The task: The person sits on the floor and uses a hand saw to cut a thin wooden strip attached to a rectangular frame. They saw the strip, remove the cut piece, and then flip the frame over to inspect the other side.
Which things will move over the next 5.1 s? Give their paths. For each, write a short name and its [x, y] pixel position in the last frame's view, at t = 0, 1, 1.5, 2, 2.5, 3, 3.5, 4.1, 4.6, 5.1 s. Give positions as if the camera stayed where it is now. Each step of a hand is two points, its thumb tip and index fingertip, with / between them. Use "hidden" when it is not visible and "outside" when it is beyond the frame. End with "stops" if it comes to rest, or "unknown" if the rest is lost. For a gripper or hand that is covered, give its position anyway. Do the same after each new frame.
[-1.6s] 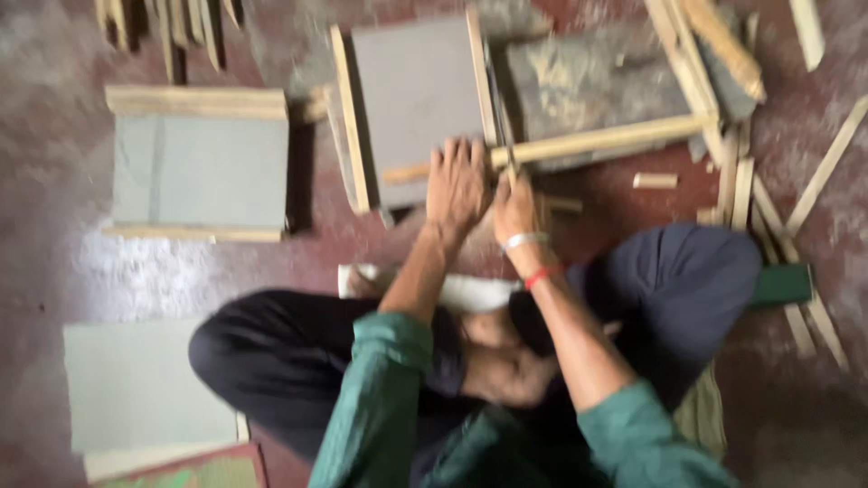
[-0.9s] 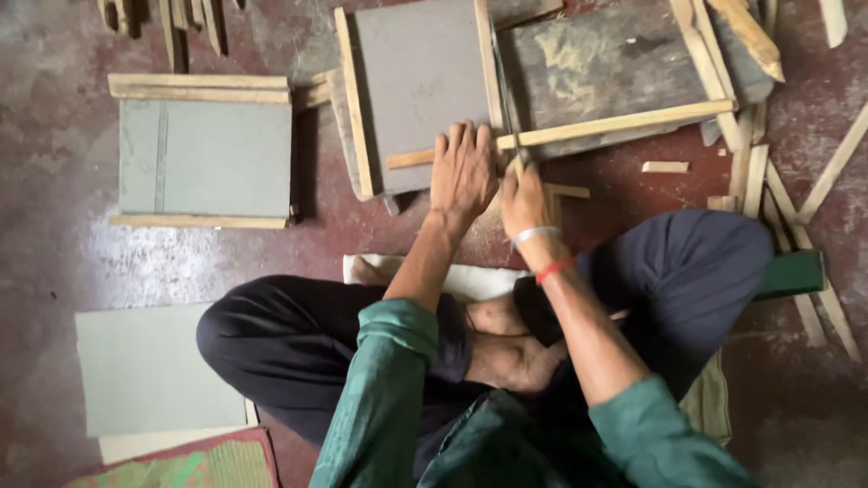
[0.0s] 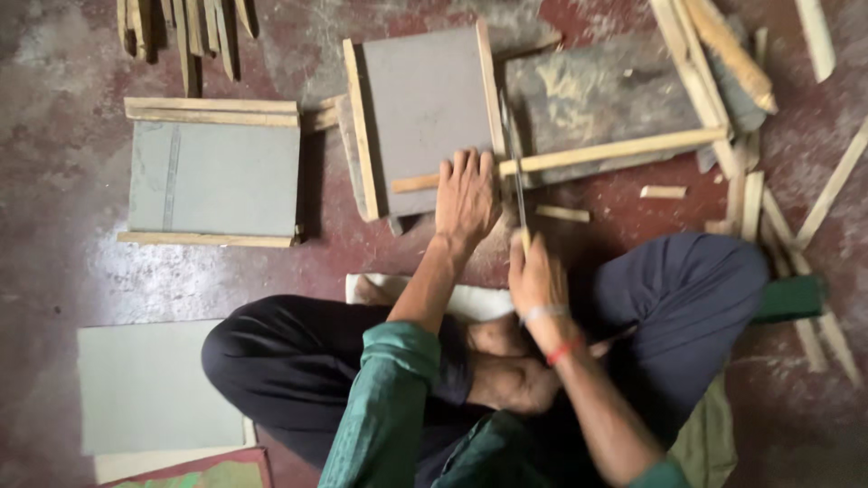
hand saw with wrapped handle: [522, 217] [515, 170] [522, 230] [533, 207] [557, 78] [548, 67] [575, 68] stops
grey panel with wooden frame: [427, 119] [427, 119] [427, 119] [427, 119] [427, 119] [427, 119] [427, 119] [455, 122] stops
long pale wooden strip: [617, 149] [612, 146] [612, 166] [630, 142] stops
left hand: [496, 185]/[485, 166] [503, 178]/[487, 164] [499, 185]/[483, 167] [484, 185]/[478, 171] [482, 197]/[480, 176] [477, 202]/[475, 179] [427, 199]/[417, 173] [392, 208]/[390, 192] stops
right hand: [515, 231]/[522, 236] [507, 207]/[513, 210] [514, 235]/[523, 226] [528, 232]/[539, 237] [559, 96]/[576, 81] [547, 106]/[562, 73] [503, 200]/[500, 182] stops

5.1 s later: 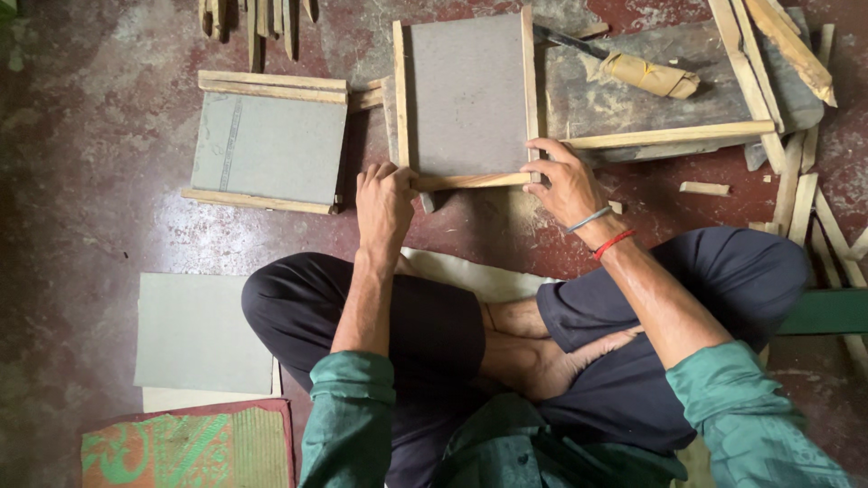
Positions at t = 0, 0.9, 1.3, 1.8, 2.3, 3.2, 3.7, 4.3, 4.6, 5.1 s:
grey panel with wooden frame: [468, 99] [476, 106] [471, 95] [467, 104] [437, 125] [469, 109] [469, 99] stops
short orange-brown wooden strip: [471, 180] [456, 188] [429, 177] [386, 142] [354, 126] [447, 30] [449, 19] [445, 16] stops
long pale wooden strip: [667, 136] [667, 136] [667, 135] [641, 139] [629, 151] [548, 166] [523, 164] [520, 169] stops
left hand: [413, 189]/[413, 179] [394, 187]/[401, 151] [506, 169]/[498, 144] [431, 186]/[454, 159] [457, 184]/[392, 210] [413, 135]/[407, 121] [412, 128]/[400, 101] stops
right hand: [523, 193]/[523, 173] [509, 217]/[502, 193] [609, 162]/[604, 136] [616, 144]/[623, 116] [617, 158]/[627, 137] [530, 183]/[523, 169] [499, 183]/[496, 169] stops

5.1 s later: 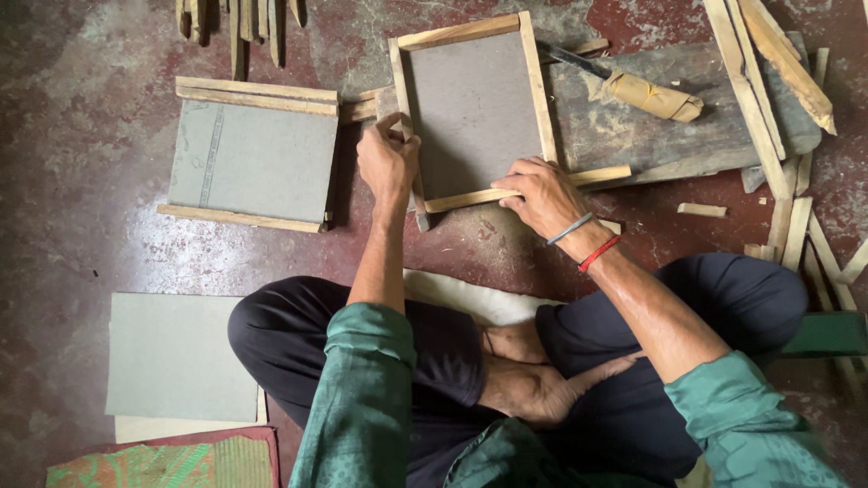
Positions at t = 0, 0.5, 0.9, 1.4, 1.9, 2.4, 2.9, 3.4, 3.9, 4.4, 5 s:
hand saw with wrapped handle: [613, 79] [613, 79] [621, 75] [610, 85] [602, 170] [551, 155] [558, 146] [606, 156] [557, 195] [552, 157] [557, 177]
short orange-brown wooden strip: [458, 31] [494, 26] stops
long pale wooden strip: [528, 188] [532, 183] [539, 184] [538, 194] [540, 197] [539, 188] [537, 181] [533, 183] [521, 189] [517, 184] [509, 181]
small yellow pencil: [584, 157] [584, 157] [584, 157] [584, 157] hidden hidden hidden hidden hidden hidden [547, 221]
left hand: [415, 141]/[398, 112] [493, 198]/[492, 170] [500, 194]/[501, 185] [497, 199]/[501, 190] [494, 203]/[500, 200] [491, 199]/[498, 192] [489, 199]/[498, 183] [476, 195]/[490, 186] [481, 194]/[486, 185] [490, 194]/[497, 179] [522, 184]/[526, 176]
right hand: [502, 204]/[497, 188] [593, 194]/[594, 150] [620, 126]/[644, 76] [634, 126]/[645, 84] [596, 185]/[621, 164] [576, 189]/[593, 160] [576, 181]/[593, 151] [591, 200]/[611, 176] [558, 215]/[572, 197] [552, 191]/[564, 169] [559, 193]/[560, 182]

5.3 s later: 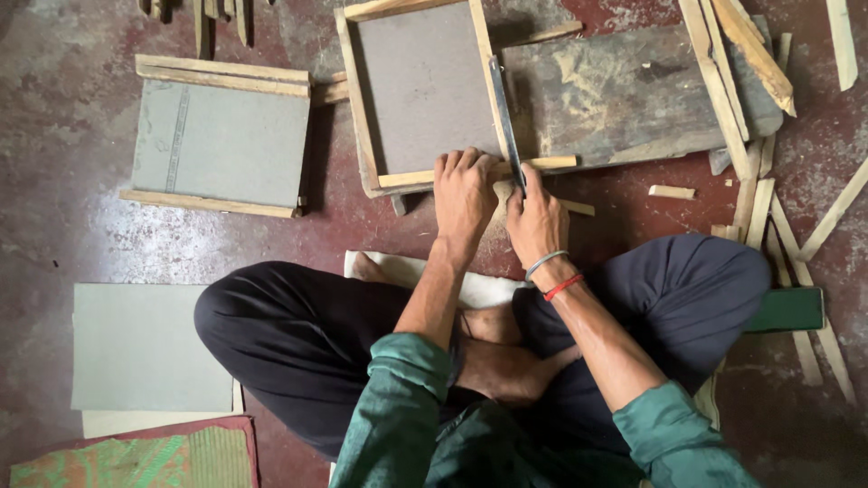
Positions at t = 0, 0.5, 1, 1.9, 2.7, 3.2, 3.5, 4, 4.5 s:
hand saw with wrapped handle: [518, 174] [510, 169] [509, 168] [519, 240] [590, 277] [580, 273] [585, 256] [584, 214] [541, 159]
long pale wooden strip: [477, 171] [475, 172] [474, 173] [471, 175] [487, 173] [495, 155] [504, 145] stops
small yellow pencil: hidden hidden hidden hidden [560, 315] [558, 300] [560, 290] [561, 245] hidden
left hand: [488, 175]/[496, 161] [492, 178]/[495, 161] [493, 178]/[496, 163] [479, 182]/[492, 166] [491, 172]/[495, 162] [490, 156]/[505, 137] [515, 142]/[513, 129] [522, 152]/[517, 133] [505, 150]/[509, 129]
right hand: [515, 191]/[522, 164] [511, 193]/[522, 180] [513, 196]/[524, 176] [525, 264]/[533, 240] [562, 288]/[565, 276] [559, 299]/[568, 253] [568, 283]/[585, 241] [571, 240]/[580, 222] [534, 182]/[544, 164]

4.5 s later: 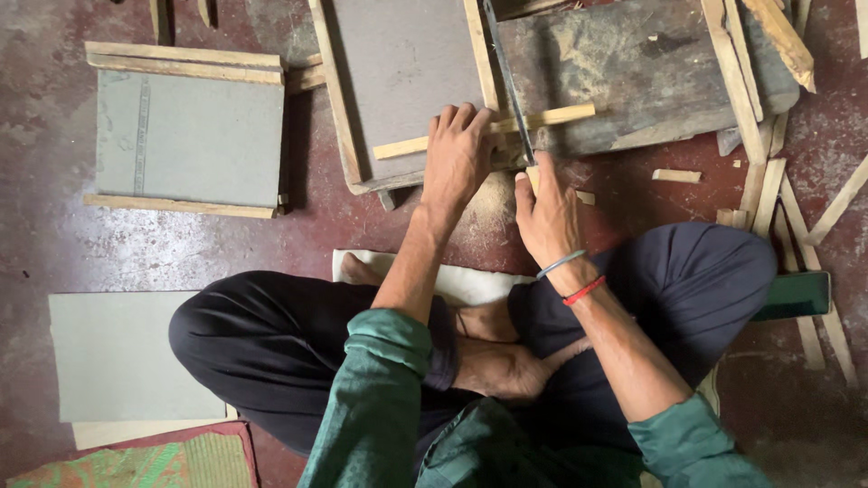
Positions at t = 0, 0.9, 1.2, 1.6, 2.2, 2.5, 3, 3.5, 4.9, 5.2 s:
hand saw with wrapped handle: [528, 149] [521, 146] [524, 159] [525, 164] [518, 169] [518, 140] [521, 182] [513, 119] [514, 95] [512, 115]
long pale wooden strip: [484, 131] [483, 133] [481, 133] [482, 137] [480, 148] [482, 135] [480, 142] [479, 130] [479, 110] [479, 122]
left hand: [489, 139]/[492, 117] [500, 135]/[481, 129] [500, 132]/[479, 129] [500, 136]/[481, 130] [505, 145]/[479, 126] [503, 147]/[481, 132] [501, 145]/[478, 132] [500, 153]/[480, 140] [500, 147]/[480, 126] [505, 150]/[478, 129]
right hand: [520, 175]/[531, 154] [510, 174]/[526, 156] [512, 184]/[525, 164] [512, 187]/[526, 167] [506, 185]/[521, 151] [502, 182]/[521, 153] [507, 204]/[525, 170] [508, 175]/[521, 156] stops

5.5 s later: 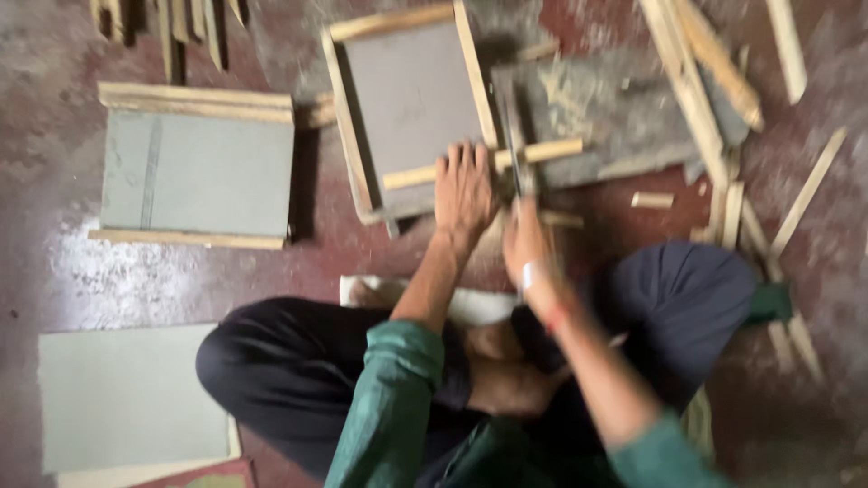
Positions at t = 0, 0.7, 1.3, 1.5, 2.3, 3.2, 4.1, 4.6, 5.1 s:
hand saw with wrapped handle: [518, 187] [522, 184] [523, 209] [512, 121] [518, 167] [518, 168] [518, 200] [517, 177] [511, 144]
long pale wooden strip: [483, 163] [486, 161] [482, 165] [483, 133] [483, 156] [482, 154] [483, 170] [485, 162] [482, 149]
left hand: [497, 178]/[479, 153] [499, 176]/[484, 156] [501, 158]/[482, 139] [503, 166]/[482, 149] [504, 169]/[481, 153] stops
right hand: [510, 209]/[520, 190] [515, 211]/[523, 190] [515, 227]/[532, 191] [508, 196]/[525, 165] [509, 211]/[526, 178] [509, 203]/[522, 179] [508, 223]/[516, 200] [510, 211]/[522, 182] [507, 196]/[519, 176]

